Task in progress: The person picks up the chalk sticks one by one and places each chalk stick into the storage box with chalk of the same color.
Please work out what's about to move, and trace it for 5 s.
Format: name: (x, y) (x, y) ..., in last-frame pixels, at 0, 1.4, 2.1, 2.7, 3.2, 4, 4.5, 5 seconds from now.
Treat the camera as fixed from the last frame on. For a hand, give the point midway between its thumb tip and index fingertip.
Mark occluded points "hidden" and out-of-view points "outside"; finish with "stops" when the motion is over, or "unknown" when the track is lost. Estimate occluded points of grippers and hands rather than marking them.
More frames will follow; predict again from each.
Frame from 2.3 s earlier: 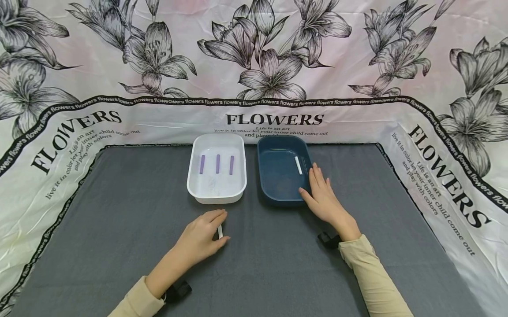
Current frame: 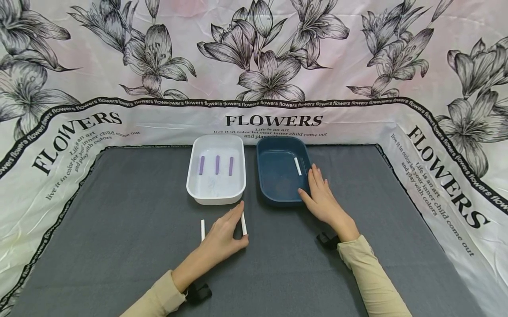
white chalk stick: (244, 224) (270, 204) (281, 185) (282, 174) (283, 158) (283, 154) (286, 161) hidden
left hand: (250, 217) (277, 200) (288, 183) (289, 173) (291, 157) (290, 152) (292, 160) (288, 169)

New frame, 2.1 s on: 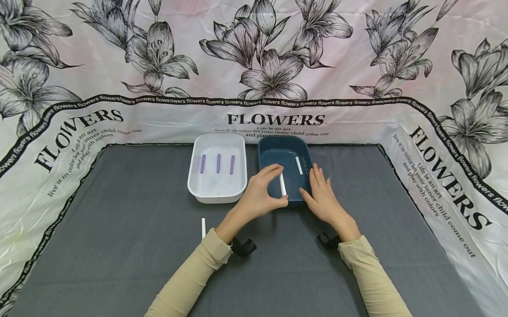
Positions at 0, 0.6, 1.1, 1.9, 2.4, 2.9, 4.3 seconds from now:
white chalk stick: (283, 184) (284, 174) (285, 157) (285, 153) (288, 160) hidden (283, 168)
left hand: (289, 183) (291, 173) (293, 156) (292, 152) (294, 159) (289, 169) (294, 155)

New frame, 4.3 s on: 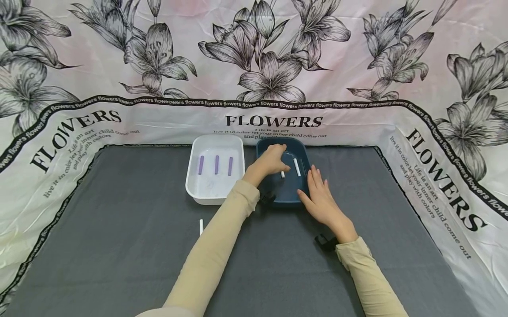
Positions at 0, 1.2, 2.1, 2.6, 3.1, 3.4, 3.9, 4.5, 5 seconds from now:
left hand: (292, 157) (289, 180) (253, 208) (232, 220) (215, 222) (210, 226) (209, 234) (211, 232) (215, 231)

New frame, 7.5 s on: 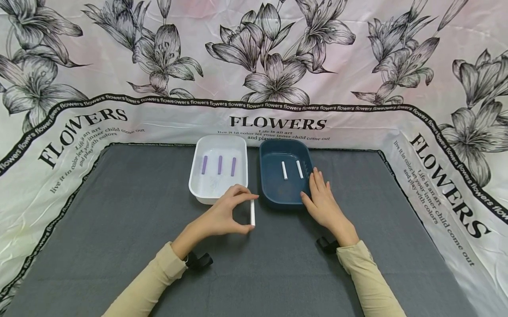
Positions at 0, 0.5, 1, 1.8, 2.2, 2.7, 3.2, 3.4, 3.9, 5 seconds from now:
white chalk stick: (252, 212) (259, 197) (264, 182) (268, 166) hidden hidden hidden hidden hidden hidden
left hand: (260, 212) (267, 196) (272, 181) (276, 168) (278, 165) (277, 165) (277, 167) (277, 168) (276, 171) (285, 163)

